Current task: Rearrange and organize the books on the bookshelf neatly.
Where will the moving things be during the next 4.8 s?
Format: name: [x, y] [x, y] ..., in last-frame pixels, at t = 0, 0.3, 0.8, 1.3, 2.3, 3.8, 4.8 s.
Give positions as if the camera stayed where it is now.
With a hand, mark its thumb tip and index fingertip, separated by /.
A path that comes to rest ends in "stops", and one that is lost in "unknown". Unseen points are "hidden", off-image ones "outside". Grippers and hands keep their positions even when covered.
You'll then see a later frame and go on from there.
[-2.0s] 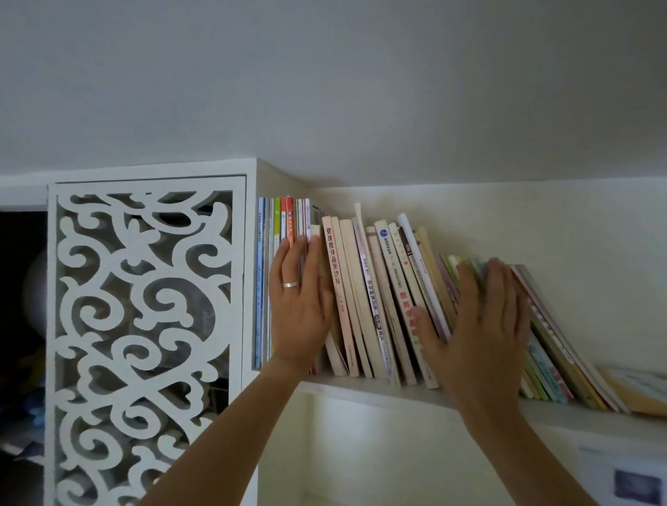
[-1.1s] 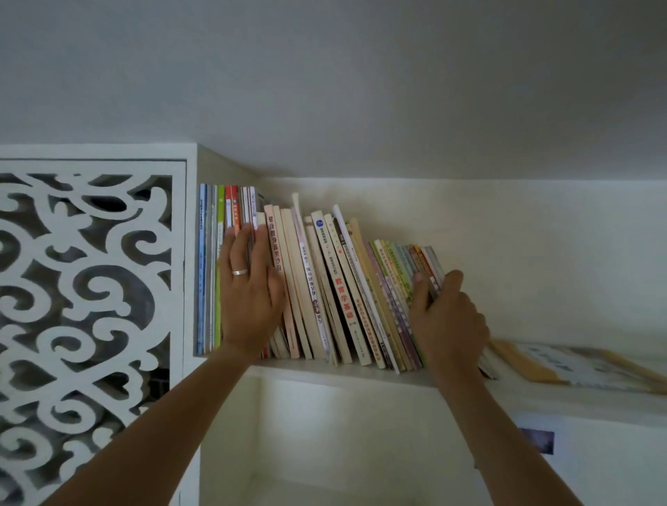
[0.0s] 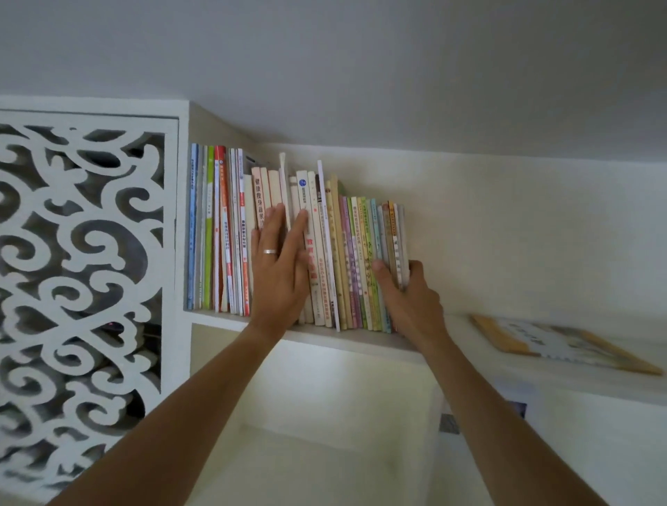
thin white book with dark cover picture: [328, 245] [335, 241] [335, 241] [335, 241] [335, 241] [333, 234] [195, 235]
green-covered book: [339, 254] [340, 226] stops
thin orange and white book: [563, 343] [563, 343] [606, 352] [496, 313] [410, 237] [405, 231] [421, 272]
bunch of small colorful books: [373, 261] [377, 241] [386, 262] [386, 262] [377, 260] [370, 256] [387, 269]
bunch of cream and pink books: [292, 245] [291, 245] [291, 245] [291, 245] [295, 245] [292, 226] [281, 235]
left hand: [303, 247]/[297, 214] [387, 281]/[388, 266] [517, 349]/[516, 339] [489, 301]/[493, 290] [310, 256]/[297, 225] [337, 253]/[321, 194] [180, 258]/[184, 175]
right hand: [377, 263]/[393, 264] [383, 280]/[406, 270] [526, 315]/[518, 327] [513, 304]/[511, 313] [349, 291]/[416, 236] [343, 292]/[418, 241] [253, 251]/[320, 215]

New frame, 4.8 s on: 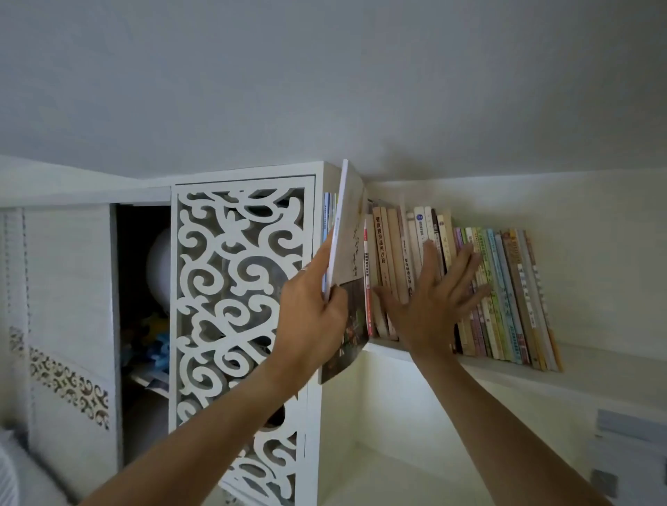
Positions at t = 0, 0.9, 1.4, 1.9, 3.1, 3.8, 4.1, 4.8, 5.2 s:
thin white book with dark cover picture: [347, 269] [348, 272] [351, 269] [354, 269] [368, 267] [368, 269] [362, 264] [353, 259] [366, 271]
bunch of cream and pink books: [406, 266] [408, 269] [408, 269] [409, 271] [431, 271] [438, 273] [427, 272] stops
left hand: [333, 287]/[339, 224] [334, 289]/[336, 225] [338, 284]/[336, 223] [341, 282]/[339, 223] [353, 283]/[351, 223] [353, 289]/[351, 230] [346, 283]/[343, 226] [340, 280]/[335, 219] [348, 287]/[348, 230]
right hand: [376, 279]/[435, 245] [369, 285]/[436, 246] [376, 288]/[437, 246] [379, 290]/[421, 242] [395, 286]/[444, 244] [392, 285]/[409, 247] [379, 291]/[389, 264] [376, 297]/[381, 266] [381, 298]/[387, 280]

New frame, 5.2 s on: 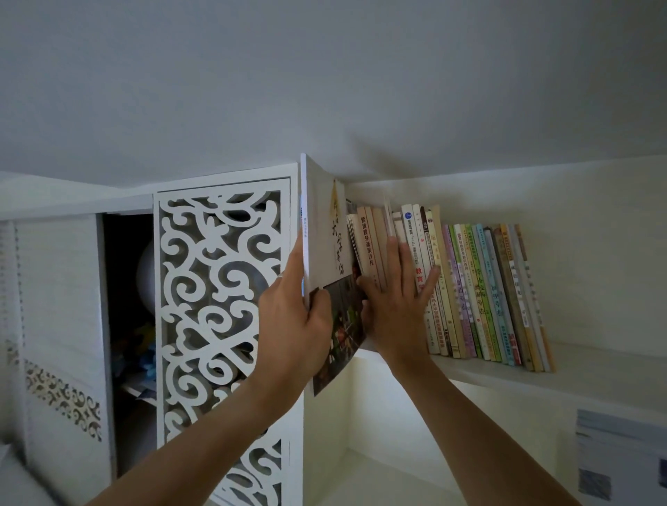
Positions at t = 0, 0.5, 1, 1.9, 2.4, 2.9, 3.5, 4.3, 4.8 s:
thin white book with dark cover picture: [330, 271] [343, 282] [334, 286] [337, 282] [347, 284] [337, 288] [319, 308] [344, 263] [346, 257]
left hand: [314, 289]/[311, 230] [326, 299]/[327, 239] [320, 297]/[315, 242] [319, 295]/[321, 236] [324, 294]/[333, 231] [324, 282]/[312, 231] [278, 282]/[302, 232] [331, 243]/[335, 196] [339, 256]/[338, 259]
right hand: [358, 299]/[365, 281] [356, 296]/[365, 260] [361, 291]/[368, 254] [365, 288]/[370, 264] [359, 286]/[369, 258] [350, 291]/[369, 247] [369, 288]/[368, 257] [364, 292]/[366, 251] [363, 296]/[368, 261]

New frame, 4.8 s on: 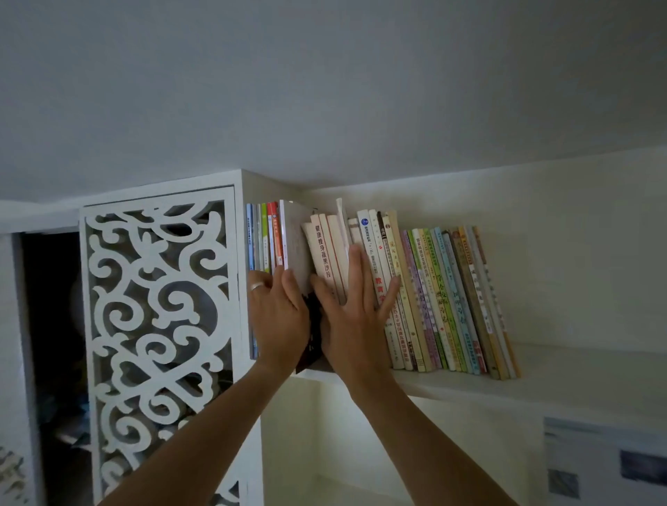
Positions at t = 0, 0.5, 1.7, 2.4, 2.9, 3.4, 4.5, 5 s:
pale yellow textbook with orange title: [315, 256] [315, 256] [315, 256] [304, 280] [301, 276] [295, 271] [417, 310] [366, 300]
thin orange and white book: [497, 300] [497, 300] [497, 300] [497, 300] [497, 300] [497, 300] hidden [474, 260]
bunch of small colorful books: [455, 299] [455, 299] [455, 299] [455, 299] [455, 299] [455, 299] hidden [442, 291]
bunch of cream and pink books: [361, 282] [354, 276] [353, 280] [349, 279] stops
left hand: [290, 270]/[291, 273] [321, 282]/[287, 249] [297, 284]/[290, 276] [296, 285]/[294, 279] [314, 293]/[297, 273] [309, 297]/[304, 272] [387, 302]/[381, 278] [338, 287]/[333, 263]
right hand: [321, 311]/[324, 273] [330, 299]/[330, 258] [323, 310]/[335, 298] [320, 316]/[327, 317] [306, 310]/[327, 299] [294, 305]/[311, 283] [474, 291]/[470, 282] [420, 315]/[485, 266]

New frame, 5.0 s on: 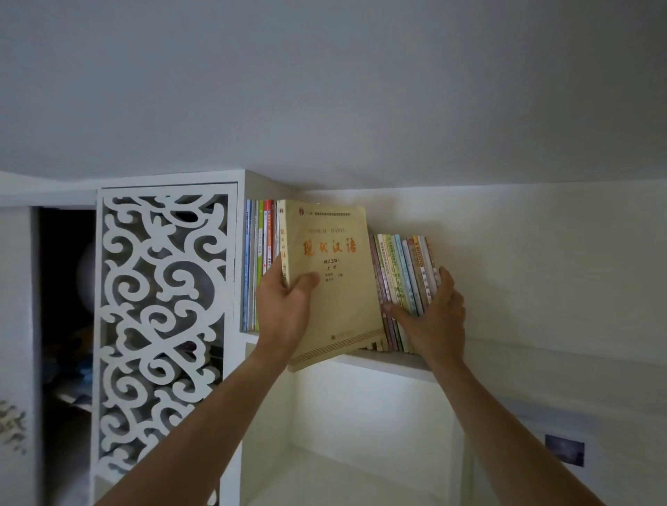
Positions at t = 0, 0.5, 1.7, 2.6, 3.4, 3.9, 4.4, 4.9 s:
pale yellow textbook with orange title: [331, 284] [335, 281] [378, 261] [390, 285] [387, 288] [379, 284] [385, 271] [399, 274]
green-covered book: [369, 281] [369, 281] [369, 281] [369, 281] [369, 281] [369, 281] [372, 303] [373, 287]
thin orange and white book: [432, 263] [432, 260] [478, 262] [454, 254] [438, 252] [436, 252] [459, 299] [470, 299]
bunch of small colorful books: [404, 287] [403, 283] [441, 282] [427, 283] [418, 283] [413, 281] [420, 288] [433, 288]
bunch of cream and pink books: [320, 263] [320, 263] [320, 263] [342, 270] [337, 270] [330, 268] [328, 272] [336, 277]
left hand: [314, 274]/[311, 254] [317, 271]/[318, 250] [383, 269]/[368, 243] [382, 277]/[375, 248] [374, 288]/[369, 269] [371, 285]/[365, 257] [371, 260]/[372, 248] [370, 224]/[350, 225]
right hand: [383, 305]/[442, 269] [381, 303]/[444, 264] [407, 298]/[480, 263] [393, 296]/[456, 260] [387, 309]/[444, 258] [379, 308]/[443, 263] [376, 295]/[434, 252] [397, 299]/[447, 255]

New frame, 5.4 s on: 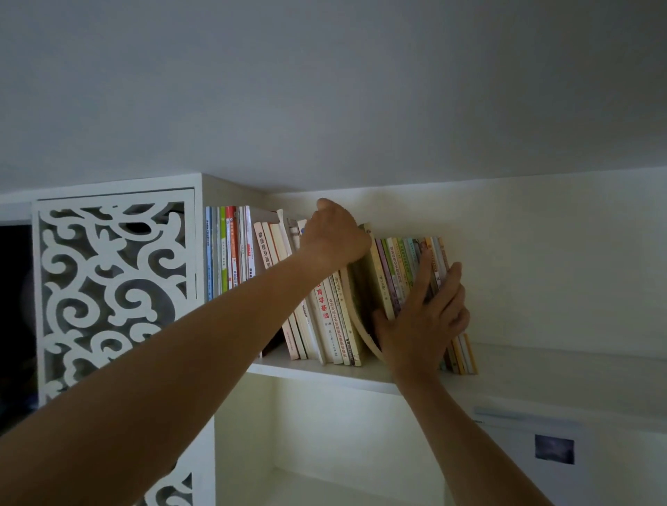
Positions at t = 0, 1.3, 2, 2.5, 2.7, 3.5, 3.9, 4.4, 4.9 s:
pale yellow textbook with orange title: [380, 282] [371, 285] [372, 284] [365, 281] [361, 284] [347, 295] [348, 293] [343, 287] [345, 286]
green-covered book: [352, 300] [357, 328] [343, 275] [343, 275] [345, 284] [335, 278] [336, 281] [331, 259] [337, 277]
thin orange and white book: [459, 305] [454, 306] [452, 306] [451, 306] [449, 305] [411, 273] [408, 268] [417, 302] [418, 304]
bunch of small colorful books: [419, 294] [412, 295] [412, 296] [409, 295] [404, 292] [382, 295] stops
bunch of cream and pink books: [307, 294] [307, 294] [307, 294] [301, 283] [299, 281] [285, 286] [287, 287] [285, 287] [287, 279]
left hand: [354, 238]/[337, 225] [353, 290]/[351, 292] [355, 296]/[353, 298] [359, 306]/[347, 290] [354, 302]/[336, 265] [339, 293]/[328, 262] [338, 295]/[330, 265] [330, 300]/[326, 270] [311, 295]/[300, 273]
right hand: [377, 310]/[431, 257] [373, 307]/[425, 259] [368, 308]/[426, 259] [363, 292]/[420, 257] [361, 301]/[416, 258] [350, 332]/[418, 282] [342, 316]/[419, 274] [335, 301]/[397, 257] [332, 294]/[388, 259]

